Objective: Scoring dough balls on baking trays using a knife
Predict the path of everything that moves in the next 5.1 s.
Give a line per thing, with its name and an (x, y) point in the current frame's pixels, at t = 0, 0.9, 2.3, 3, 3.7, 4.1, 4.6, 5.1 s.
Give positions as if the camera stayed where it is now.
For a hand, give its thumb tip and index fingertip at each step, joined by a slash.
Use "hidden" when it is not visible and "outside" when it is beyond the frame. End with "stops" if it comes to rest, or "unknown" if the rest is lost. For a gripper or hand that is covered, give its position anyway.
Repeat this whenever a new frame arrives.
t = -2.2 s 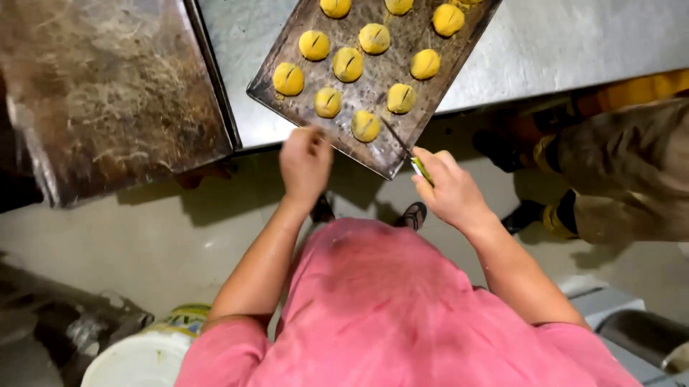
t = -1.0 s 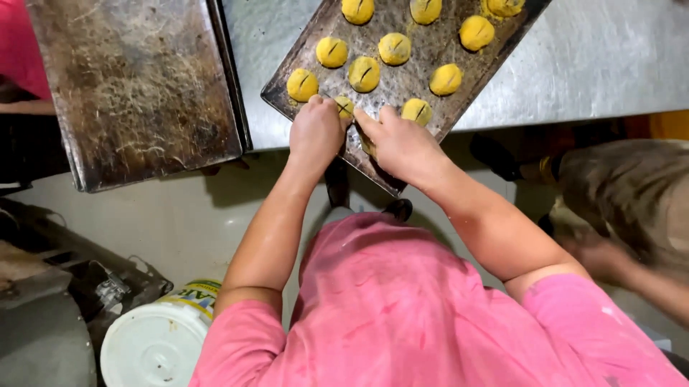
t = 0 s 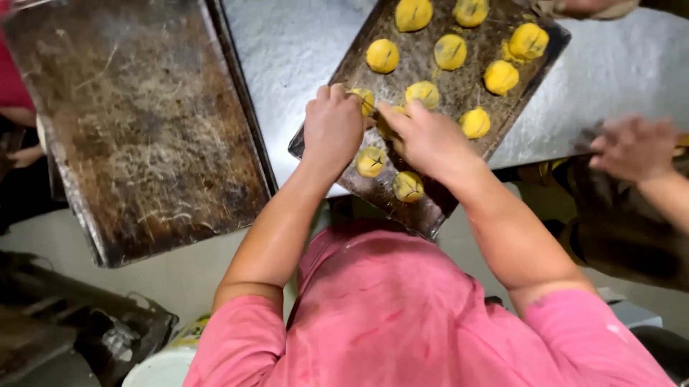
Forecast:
green-handled knife: (382, 115) (470, 175) (475, 122) (475, 68) (531, 75) (571, 45) (538, 22) outside
left hand: (370, 125)/(351, 111) (457, 173)/(433, 163) (434, 100)/(405, 100) (446, 64)/(426, 56) (488, 78)/(466, 78) (515, 61)/(487, 52) (470, 35)/(437, 19) (444, 1)/(414, 2)
right hand: (395, 136)/(381, 107) (475, 189)/(466, 160) (497, 147)/(486, 116) (489, 88)/(477, 49) (543, 94)/(527, 68) (580, 62)/(571, 34) (547, 48)/(535, 25) (520, 18)/outside

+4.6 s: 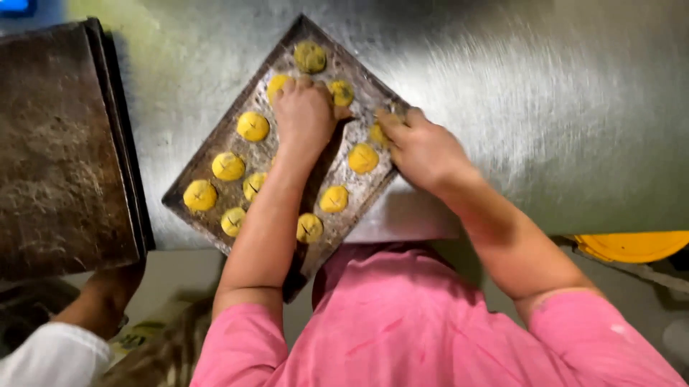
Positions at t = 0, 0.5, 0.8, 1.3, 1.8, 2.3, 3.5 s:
green-handled knife: (385, 120) (355, 89) (343, 80) (306, 99) (457, 199) (421, 239) outside
baking tray with yellow dough balls: (296, 153) (296, 153) (296, 153) (296, 153) (296, 153) (316, 161) outside
left hand: (350, 114)/(320, 97) (324, 83)/(297, 80) (306, 63)/(305, 68) (288, 85)/(283, 87) (218, 241)/(197, 246) (297, 271)/(296, 260) (397, 172)/(408, 139)
right hand: (392, 145)/(385, 121) (367, 115)/(355, 79) (366, 107)/(350, 75) (315, 133)/(304, 96) (462, 221)/(461, 190) (406, 256)/(409, 251) (675, 159)/outside

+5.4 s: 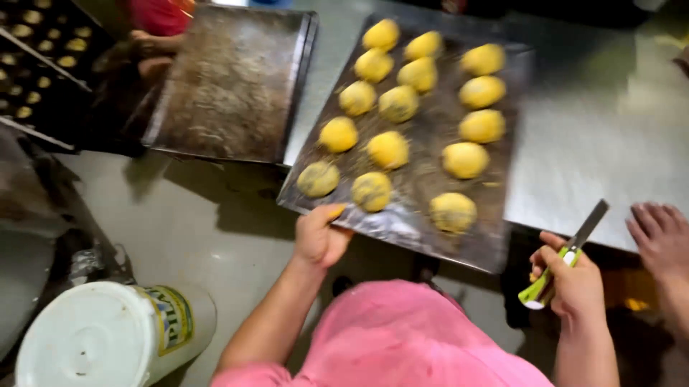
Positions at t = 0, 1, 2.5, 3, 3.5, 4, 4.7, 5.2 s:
green-handled knife: (568, 252) (319, 134) (201, 168) (194, 125) (193, 76) (182, 30) (221, 43) (215, 76)
baking tray with yellow dough balls: (411, 124) (243, 84) stops
left hand: (344, 204)/(345, 200) (206, 164)/(193, 164) (206, 154)/(199, 142) (196, 113)/(188, 113) (199, 86)/(188, 76) (190, 41)/(184, 36) (228, 46)/(218, 38) (223, 82)/(219, 78)
right hand: (543, 247)/(543, 236) (317, 150)/(313, 117) (192, 189)/(204, 163) (189, 144)/(197, 117) (186, 98)/(193, 72) (176, 51)/(187, 32) (213, 59)/(226, 41) (203, 86)/(222, 76)

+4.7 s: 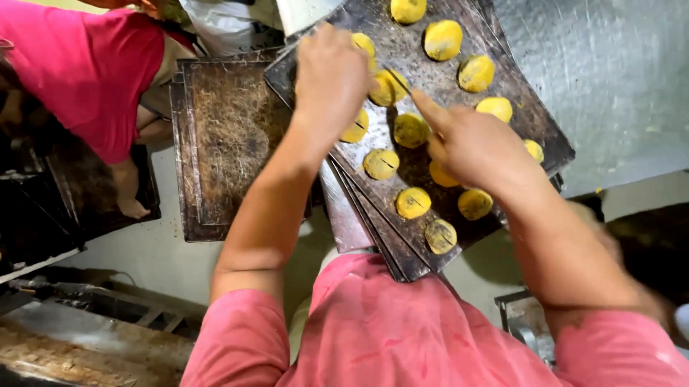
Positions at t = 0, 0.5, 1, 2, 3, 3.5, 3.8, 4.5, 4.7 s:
green-handled knife: (418, 100) (444, 157) (506, 223) (530, 131) (464, 48) (439, 7) (579, 116) (555, 134) (546, 135)
baking tray with yellow dough balls: (422, 120) (422, 120) (422, 120) (422, 120) (422, 120) (422, 120) (422, 120) (401, 117) (393, 110)
left hand: (379, 83)/(352, 76) (415, 146)/(401, 141) (468, 205)/(444, 192) (484, 134)/(462, 116) (427, 55)/(416, 53) (382, 10)/(382, 21) (414, 95)/(386, 48) (409, 250)/(369, 249) (396, 245)/(364, 240)
right hand: (432, 135)/(412, 89) (453, 186)/(440, 149) (528, 258)/(505, 214) (542, 171)/(522, 134) (499, 80)/(456, 38) (456, 16)/(436, 16) (576, 144)/(576, 99) (540, 153)/(538, 145) (528, 148)/(533, 144)

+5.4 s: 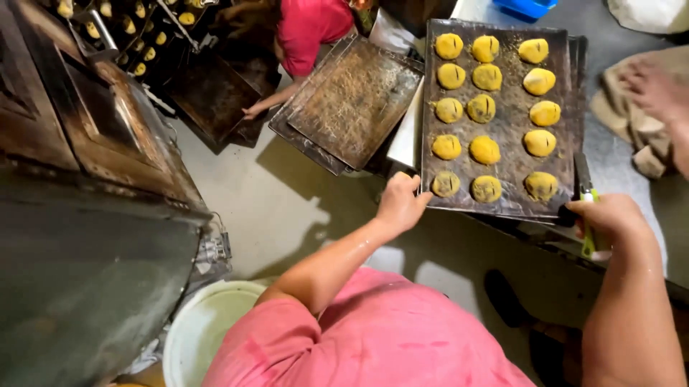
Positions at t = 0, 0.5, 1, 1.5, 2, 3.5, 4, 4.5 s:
green-handled knife: (587, 200) (582, 243) (534, 282) (489, 249) (459, 180) hidden hidden hidden
baking tray with yellow dough balls: (497, 116) (497, 128) (521, 158) stops
left hand: (430, 195)/(413, 197) (404, 193)/(409, 171) (407, 163)/(396, 143) (459, 222)/(449, 217) (436, 181)/(431, 173) (256, 143)/(246, 150) (269, 26)/(249, 8) (317, 50)/(309, 47)
right hand: (567, 209)/(579, 230) (556, 243)/(572, 248) (532, 292)/(530, 264) (497, 282)/(488, 242) (462, 214)/(462, 195) unknown

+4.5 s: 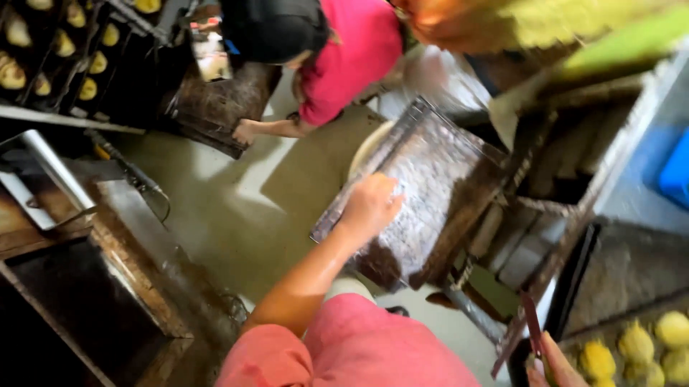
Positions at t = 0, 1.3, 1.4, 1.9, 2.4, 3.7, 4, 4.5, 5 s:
left hand: (402, 196)/(392, 191) (551, 377)/(544, 361) (542, 362)/(534, 355) (590, 361)/(580, 358) outside outside outside (677, 381)/(679, 367) (678, 343)/(669, 331)

